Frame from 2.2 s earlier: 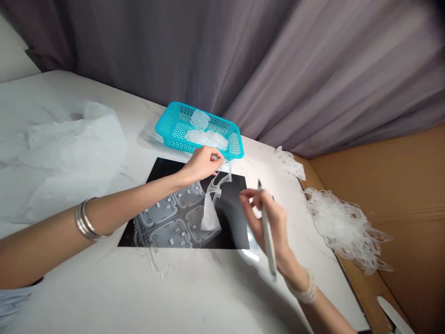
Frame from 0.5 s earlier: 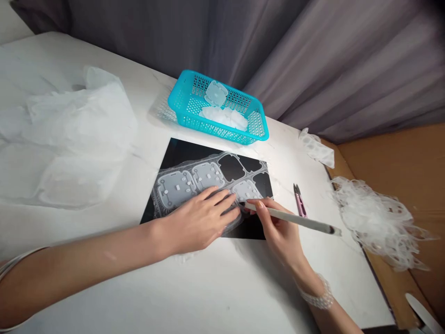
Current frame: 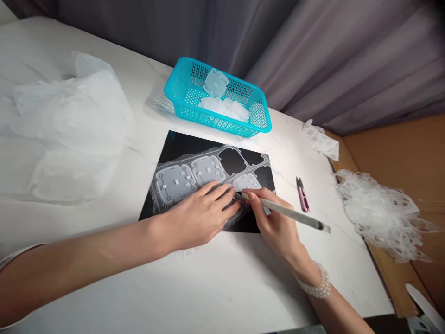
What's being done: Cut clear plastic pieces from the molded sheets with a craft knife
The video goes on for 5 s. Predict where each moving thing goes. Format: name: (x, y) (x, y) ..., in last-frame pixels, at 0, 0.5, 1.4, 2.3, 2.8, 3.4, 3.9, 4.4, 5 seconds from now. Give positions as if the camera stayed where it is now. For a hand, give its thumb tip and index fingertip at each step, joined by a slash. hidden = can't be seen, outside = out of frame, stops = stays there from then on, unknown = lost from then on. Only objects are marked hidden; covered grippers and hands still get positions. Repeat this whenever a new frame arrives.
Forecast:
white-handled craft knife: (285, 212) (290, 180) (297, 217) (289, 215) (282, 245) (254, 248) (381, 203) (363, 215) (262, 208)
clear square plastic piece: (247, 184) (247, 184) (247, 184) (247, 184) (247, 184) (247, 184) (296, 184) (237, 197) (235, 191)
left hand: (228, 217)/(240, 201) (227, 217)/(240, 202) (226, 217)/(239, 202) (227, 216)/(238, 202) (225, 217)/(236, 203) (226, 216)/(234, 198) (231, 214)/(243, 200) (263, 199)/(259, 197) (270, 205)/(256, 207)
right hand: (251, 196)/(241, 194) (253, 197)/(254, 199) (251, 197)/(250, 192) (243, 194)/(240, 196) (246, 205)/(241, 207) (238, 204)/(227, 197) (342, 181)/(326, 179) (336, 180)/(285, 174) (263, 195)/(268, 208)

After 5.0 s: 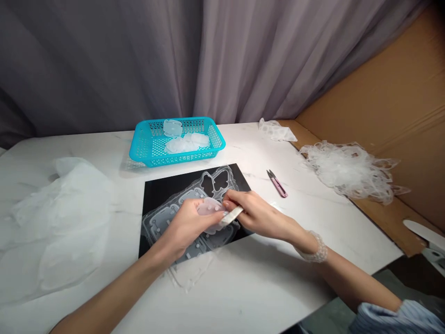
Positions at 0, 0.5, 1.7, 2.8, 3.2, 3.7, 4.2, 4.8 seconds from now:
white-handled craft knife: (231, 216) (245, 193) (268, 272) (282, 185) (277, 186) (257, 146) (237, 165) (275, 141)
clear molded plastic sheet: (189, 215) (193, 227) (203, 222) (203, 222) (203, 222) (203, 222) (203, 222) (206, 213)
clear square plastic piece: (210, 211) (205, 206) (217, 201) (226, 215) (225, 215) (227, 153) hidden hidden
clear square plastic piece: hidden (219, 231) hidden hidden hidden (215, 229) (215, 229) (219, 218)
clear square plastic piece: hidden hidden hidden hidden hidden (186, 251) (186, 251) (200, 244)
left hand: (231, 211)/(224, 218) (222, 203)/(224, 206) (204, 187)/(220, 183) (202, 195)/(219, 176) (191, 184)/(217, 176) (189, 187)/(193, 179) (175, 182)/(178, 170) (193, 227)/(196, 210)
right hand: (229, 205)/(234, 214) (243, 183)/(244, 188) (233, 218)/(223, 211) (240, 192)/(231, 202) (241, 192)/(241, 210) (223, 150)/(222, 151) (230, 169)/(235, 173) (255, 152)/(248, 155)

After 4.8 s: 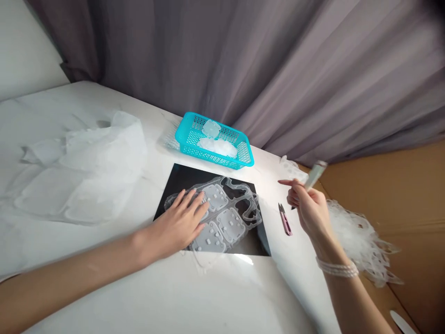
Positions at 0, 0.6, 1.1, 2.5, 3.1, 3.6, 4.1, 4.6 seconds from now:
white-handled craft knife: (311, 181) (238, 199) (236, 206) (229, 207) (305, 197) (282, 190) stops
clear molded plastic sheet: (214, 215) (211, 215) (210, 218) (205, 219) (217, 217) (204, 228) stops
clear square plastic piece: (215, 197) (205, 194) (205, 195) (207, 192) (256, 199) (235, 199) stops
left hand: (207, 222)/(212, 208) (202, 239)/(204, 211) (200, 241)/(203, 212) (196, 243)/(200, 212) (211, 222)/(211, 203) (217, 201)/(227, 210) stops
right hand: (289, 182)/(277, 182) (211, 198)/(207, 202) (206, 205)/(202, 208) (223, 194)/(214, 188) (281, 187)/(272, 184) (261, 180)/(253, 178) stops

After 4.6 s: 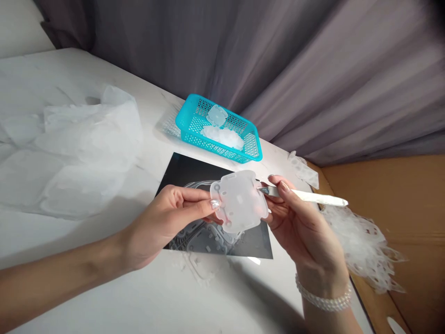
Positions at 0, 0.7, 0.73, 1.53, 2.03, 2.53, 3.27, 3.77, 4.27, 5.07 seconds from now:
white-handled craft knife: (305, 196) (270, 153) (274, 158) (314, 189) (278, 262) (271, 282) (242, 303) (396, 251) (301, 213) (323, 221)
clear molded plastic sheet: (205, 232) (202, 216) (203, 215) (206, 214) (204, 217) (205, 215) (203, 210) (192, 213) (192, 205) (192, 205)
clear square plastic piece: (239, 201) (232, 139) (232, 139) hidden hidden hidden hidden hidden hidden hidden
clear square plastic piece: hidden (230, 226) (231, 226) (230, 222) (230, 220) (230, 219) (228, 217) (336, 220) (245, 215) (239, 212)
left hand: (221, 201)/(233, 211) (208, 253)/(211, 259) (205, 257)/(211, 256) (212, 273)/(222, 239) (208, 275)/(222, 239) (207, 275)/(221, 240) (212, 273)/(215, 236) (220, 279)/(223, 237) (219, 221)/(237, 241) (217, 214)/(226, 232)
right hand: (279, 182)/(270, 177) (247, 136)/(243, 132) (250, 142)/(245, 137) (289, 173)/(285, 176) (230, 241)/(225, 241) (231, 245)/(224, 247) (222, 248)/(210, 237) (358, 222)/(363, 215) (284, 202)/(281, 195) (281, 212)/(278, 208)

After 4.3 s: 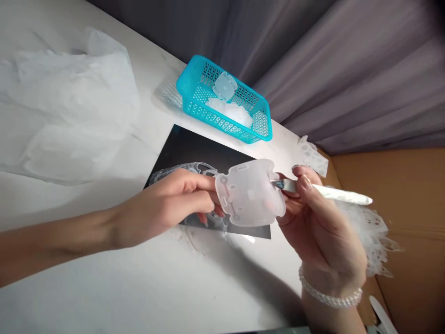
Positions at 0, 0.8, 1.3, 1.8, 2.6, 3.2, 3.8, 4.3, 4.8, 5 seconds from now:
white-handled craft knife: (323, 192) (353, 202) (375, 227) (404, 261) (325, 106) (237, 245) (328, 204) (282, 244) (278, 190) (286, 168)
clear molded plastic sheet: (191, 176) (191, 176) (191, 176) (191, 176) (191, 176) (196, 198) (224, 189) (224, 184) (220, 183) (224, 185)
clear square plastic piece: (250, 193) (243, 190) (247, 198) (244, 195) (242, 103) hidden hidden hidden hidden hidden
clear square plastic piece: hidden hidden hidden hidden hidden hidden (210, 205) (213, 200) (228, 199) (234, 206)
left hand: (222, 196)/(241, 218) (220, 188)/(229, 208) (196, 193)/(235, 182) (195, 191)/(240, 176) (203, 183)/(223, 163) (206, 163)/(220, 154) (231, 143)/(232, 147) (194, 187)/(210, 175) (201, 219)/(216, 202) (207, 230)/(226, 211)
right hand: (301, 179)/(299, 170) (296, 191)/(294, 185) (307, 278)/(293, 255) (304, 233)/(302, 228) (301, 83)/(282, 89) (207, 213)/(219, 212) (307, 181)/(317, 193) (266, 199)/(254, 183) (265, 169)/(258, 160) (269, 144)/(252, 144)

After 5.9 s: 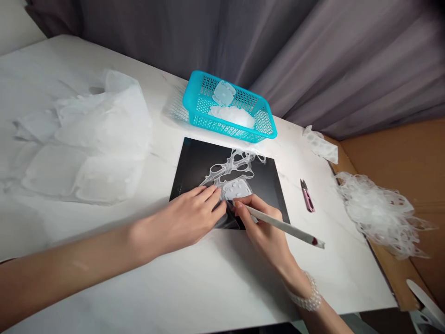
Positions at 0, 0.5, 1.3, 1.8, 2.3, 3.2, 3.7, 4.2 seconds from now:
white-handled craft knife: (280, 225) (267, 243) (234, 263) (412, 231) (338, 197) (342, 198) (340, 196) (334, 195)
clear molded plastic sheet: (224, 181) (223, 180) (225, 177) (220, 178) (228, 169) stops
clear square plastic piece: (236, 190) (235, 190) (239, 190) (333, 196) (270, 193) (267, 196) (263, 194) (260, 192)
left hand: (211, 215)/(223, 205) (208, 217)/(218, 209) (214, 223)/(218, 209) (219, 223)/(228, 206) (244, 192)/(251, 191) (245, 190)/(250, 193) (240, 187)/(244, 189) (236, 184)/(242, 187)
right hand: (238, 203)/(235, 209) (235, 208)/(230, 212) (224, 210)/(215, 202) (363, 204)/(368, 197) (316, 186)/(311, 174) (315, 189)/(316, 176) (314, 189)/(312, 176) (309, 187)/(306, 176)

